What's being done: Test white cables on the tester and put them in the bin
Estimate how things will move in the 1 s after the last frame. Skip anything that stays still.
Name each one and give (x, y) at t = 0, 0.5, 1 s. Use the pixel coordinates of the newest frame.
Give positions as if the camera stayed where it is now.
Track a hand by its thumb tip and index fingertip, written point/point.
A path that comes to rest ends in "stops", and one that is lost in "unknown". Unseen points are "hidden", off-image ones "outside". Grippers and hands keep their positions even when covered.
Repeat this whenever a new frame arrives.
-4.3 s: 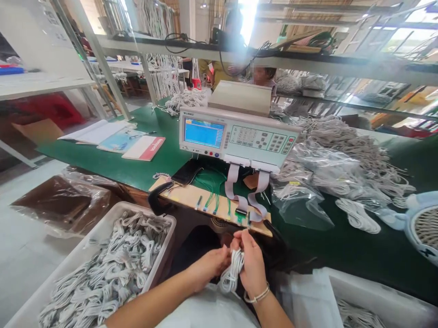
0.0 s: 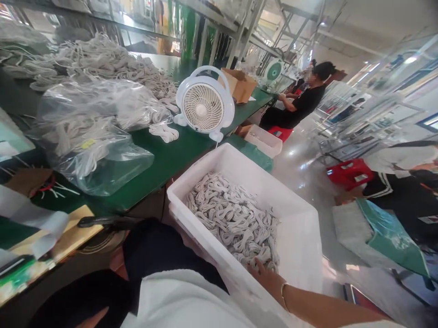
coiled white cable: hidden (238, 229) (172, 233)
right hand: (258, 276)/(249, 268) (246, 241)/(239, 230) (181, 266)/(164, 247)

